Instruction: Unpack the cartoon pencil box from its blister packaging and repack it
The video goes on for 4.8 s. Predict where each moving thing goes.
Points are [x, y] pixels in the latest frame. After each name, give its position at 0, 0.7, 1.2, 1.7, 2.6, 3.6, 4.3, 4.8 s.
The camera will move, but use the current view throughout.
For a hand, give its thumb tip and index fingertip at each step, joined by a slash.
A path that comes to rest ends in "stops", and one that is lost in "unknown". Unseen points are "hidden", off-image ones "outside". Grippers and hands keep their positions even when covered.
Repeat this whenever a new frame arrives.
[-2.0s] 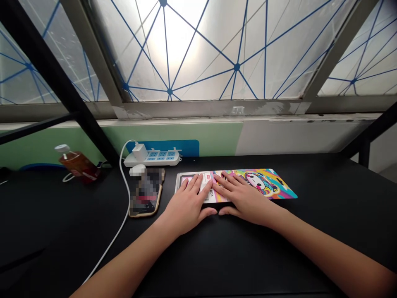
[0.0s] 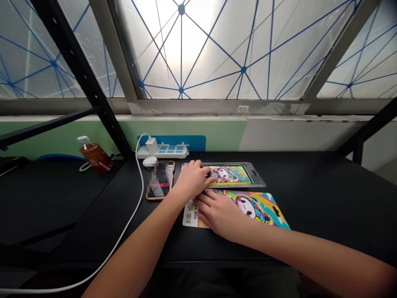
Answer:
colorful cartoon backing card: [236, 210] [231, 197] [239, 192] stops
cartoon pencil box: [220, 175] [220, 175] [223, 172] [222, 171] [229, 207] [238, 203] [238, 200] [235, 203]
left hand: [215, 178]/[210, 172] [219, 175]/[214, 169] [217, 174]/[212, 168] [214, 171]/[209, 162] [208, 223]/[203, 195] [210, 217]/[198, 195] [207, 214]/[200, 192] [206, 219]/[200, 188]
right hand: [198, 217]/[193, 205] [222, 195]/[221, 201] [234, 175]/[232, 165] [233, 178]/[235, 165] [254, 217]/[250, 202] [274, 211]/[261, 191] [261, 195]/[256, 187] [230, 193]/[232, 192]

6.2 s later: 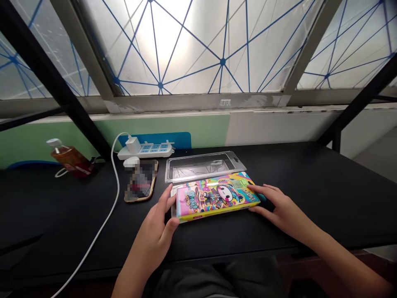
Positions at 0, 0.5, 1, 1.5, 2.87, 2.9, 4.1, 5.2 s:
colorful cartoon backing card: [216, 185] [216, 185] [216, 185] [212, 198] [271, 177] [273, 177] [261, 181] [240, 180]
clear plastic blister tray: [203, 166] [203, 166] [203, 166] [202, 166] [205, 174] [205, 174] [210, 178] [196, 183]
cartoon pencil box: [216, 199] [205, 161] [203, 167] [202, 168] [209, 185] stops
left hand: [177, 214]/[170, 186] [188, 173]/[176, 158] [205, 178]/[195, 163] [203, 175]/[197, 163] [199, 176]/[200, 168] [199, 176]/[200, 168] [214, 182]/[214, 170] [203, 180]/[200, 166]
right hand: [253, 207]/[248, 188] [230, 167]/[228, 154] [231, 169]/[224, 165] [217, 213]/[205, 188] [243, 164]/[245, 169] [244, 164]/[246, 169] [232, 167]/[235, 172] [215, 177]/[213, 165]

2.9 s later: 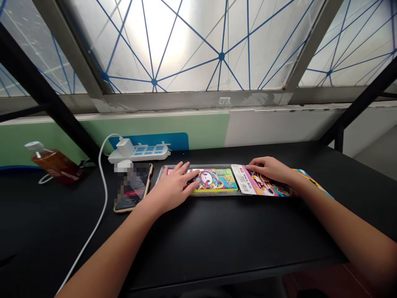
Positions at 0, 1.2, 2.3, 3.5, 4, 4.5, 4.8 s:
colorful cartoon backing card: [279, 182] [268, 188] [251, 186] [285, 191] [267, 193] [232, 193] [228, 193]
clear plastic blister tray: [205, 180] [210, 188] [187, 194] [220, 184] [220, 187] [167, 184] [146, 208]
left hand: [198, 182]/[199, 172] [214, 190]/[214, 174] [201, 186]/[199, 170] [193, 184]/[196, 174] [207, 189]/[209, 178] [213, 184]/[214, 172] [182, 159]/[188, 158]
right hand: [245, 167]/[248, 172] [233, 171]/[236, 175] [215, 182]/[213, 168] [261, 183]/[263, 180] [246, 184]/[244, 170] [206, 184]/[209, 180] [206, 188]/[205, 180]

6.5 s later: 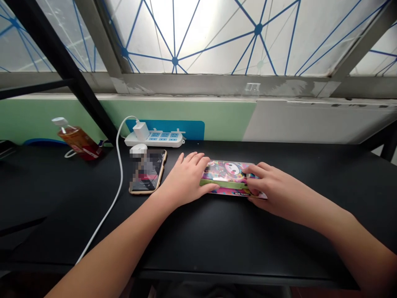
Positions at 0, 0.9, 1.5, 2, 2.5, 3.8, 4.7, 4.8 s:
colorful cartoon backing card: [228, 191] [233, 180] [227, 177] [262, 180] [278, 180] [258, 267] [232, 211] [232, 211]
clear plastic blister tray: [226, 176] [232, 173] [204, 171] [182, 169] [215, 177] [224, 173] [224, 170] [224, 170]
cartoon pencil box: [225, 175] [234, 174] hidden hidden [219, 177] [219, 177] [220, 170] [220, 169]
left hand: [217, 185]/[211, 166] [216, 177]/[218, 165] [225, 196]/[214, 162] [229, 197]/[221, 161] [230, 194]/[219, 165] [215, 169]/[217, 160] [208, 168]/[207, 162] [208, 169]/[208, 160]
right hand: [252, 193]/[252, 195] [242, 180]/[237, 169] [228, 204]/[217, 176] [233, 195]/[224, 169] [252, 198]/[242, 175] [187, 280]/[185, 225] [230, 173]/[229, 160] [230, 173]/[229, 160]

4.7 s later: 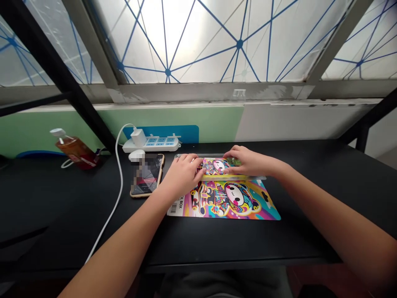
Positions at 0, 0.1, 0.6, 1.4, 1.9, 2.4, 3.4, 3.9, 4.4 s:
cartoon pencil box: [215, 167] [214, 167] [209, 167] [236, 217] [234, 206] [244, 210] [237, 214] [223, 209] [200, 201]
left hand: [203, 167]/[203, 162] [204, 168]/[203, 160] [201, 167]/[197, 149] [198, 229]/[195, 192] [195, 222]/[181, 180] [199, 229]/[184, 181] [196, 213]/[187, 186] [200, 223]/[187, 181] [178, 207]/[185, 184]
right hand: [224, 170]/[223, 159] [225, 171]/[223, 159] [224, 172]/[227, 158] [264, 228]/[258, 202] [267, 203]/[256, 188] [273, 187]/[273, 179] [264, 189]/[263, 188] [220, 198]/[221, 193] [231, 210]/[223, 199]

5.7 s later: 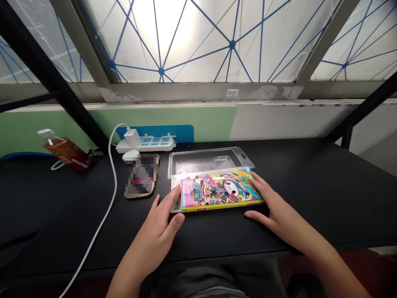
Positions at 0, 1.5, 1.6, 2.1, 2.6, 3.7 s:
colorful cartoon backing card: [214, 179] [218, 190] [219, 191] [227, 201] [237, 204] [280, 172]
clear plastic blister tray: [210, 161] [208, 160] [206, 159] [204, 159] [201, 164] [204, 171]
cartoon pencil box: [221, 191] [207, 159] [205, 158] [203, 161] stops
left hand: [182, 211]/[180, 186] [208, 162]/[201, 153] [207, 162]/[200, 152] [205, 162]/[200, 151] [206, 162]/[200, 161] [208, 169]/[208, 160]
right hand: [249, 203]/[248, 178] [216, 216]/[206, 184] [218, 220]/[206, 182] [218, 189]/[223, 185] [228, 179]/[235, 178] [250, 159]/[256, 163]

